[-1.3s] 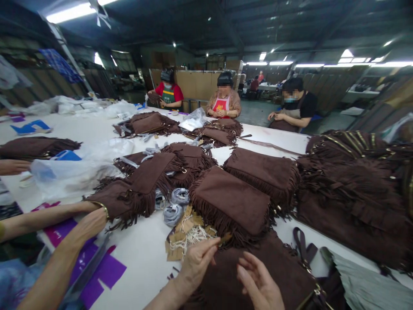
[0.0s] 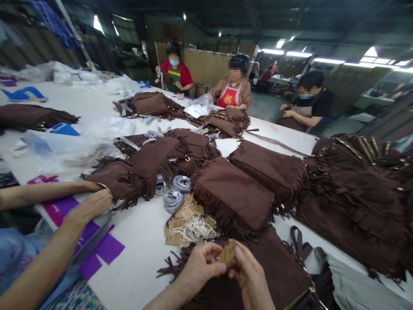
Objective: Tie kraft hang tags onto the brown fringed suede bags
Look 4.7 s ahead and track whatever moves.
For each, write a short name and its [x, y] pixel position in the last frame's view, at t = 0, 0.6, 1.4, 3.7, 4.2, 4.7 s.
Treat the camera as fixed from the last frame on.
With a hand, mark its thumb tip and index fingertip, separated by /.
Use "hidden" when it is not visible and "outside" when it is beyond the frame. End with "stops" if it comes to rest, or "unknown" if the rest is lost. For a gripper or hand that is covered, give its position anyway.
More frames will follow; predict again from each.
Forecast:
left hand: [229, 270]/[224, 256] [227, 267]/[224, 255] [223, 266]/[217, 258] outside [316, 299]/[315, 285] [322, 290]/[303, 273]
right hand: [237, 247]/[230, 242] [237, 253]/[230, 246] [231, 264]/[229, 255] unknown

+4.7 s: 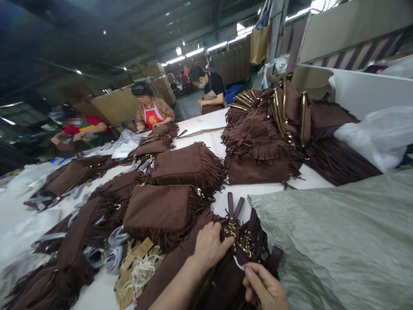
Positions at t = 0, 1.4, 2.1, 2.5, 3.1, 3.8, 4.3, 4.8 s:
brown fringed suede bag: [186, 265] [178, 266] [178, 267] [177, 268] stops
left hand: [231, 239]/[223, 236] [218, 249]/[221, 250] [220, 253]/[223, 251] [221, 255]/[223, 253] stops

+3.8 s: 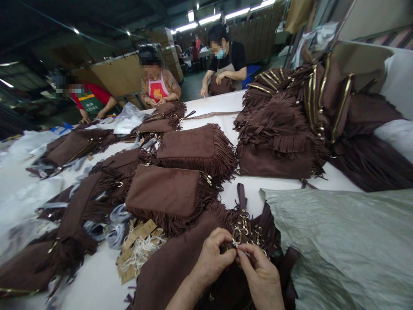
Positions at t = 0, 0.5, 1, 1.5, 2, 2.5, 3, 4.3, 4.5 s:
right hand: [239, 251]/[236, 250] [238, 251]/[238, 251] [238, 247]/[239, 249] [237, 245]/[239, 246] [237, 244]/[237, 245] [237, 242]/[235, 244] [238, 245]/[233, 242] [239, 245]/[234, 246] [237, 243]/[235, 246]

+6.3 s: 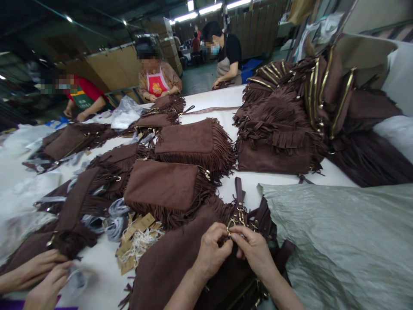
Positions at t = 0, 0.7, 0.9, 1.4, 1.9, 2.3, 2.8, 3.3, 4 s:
left hand: [228, 240]/[232, 240] [231, 249]/[233, 242] [232, 250]/[234, 243] [231, 250]/[235, 245] [224, 238]/[229, 240] [227, 238]/[230, 241] [231, 241]/[229, 244] [211, 231]/[213, 233] [212, 243]/[224, 232]
right hand: [232, 233]/[228, 234] [234, 238]/[232, 241] [233, 238]/[232, 239] [233, 241]/[234, 240] [232, 238]/[234, 238] [232, 237]/[234, 237] [233, 237]/[234, 236] [233, 240]/[230, 237] [231, 236]/[230, 243]

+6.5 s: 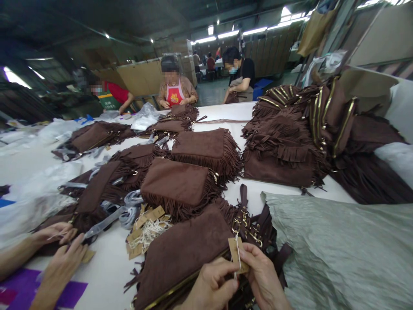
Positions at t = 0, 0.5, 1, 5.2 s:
kraft hang tag with white string: [237, 255] [233, 247] hidden hidden
brown fringed suede bag: [190, 250] [190, 250] [185, 249] [198, 242]
left hand: [238, 284]/[245, 275] [235, 256]/[225, 257] [208, 256]/[213, 264] [225, 244]/[226, 232]

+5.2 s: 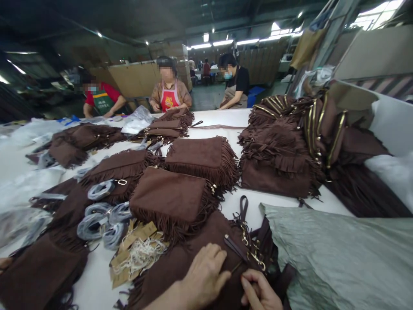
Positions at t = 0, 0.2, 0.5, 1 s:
brown fringed suede bag: [194, 265] [191, 266] [193, 269] [190, 277]
left hand: [224, 270]/[225, 253] [229, 278]/[228, 254] [218, 267]/[225, 257] [225, 280]/[226, 268]

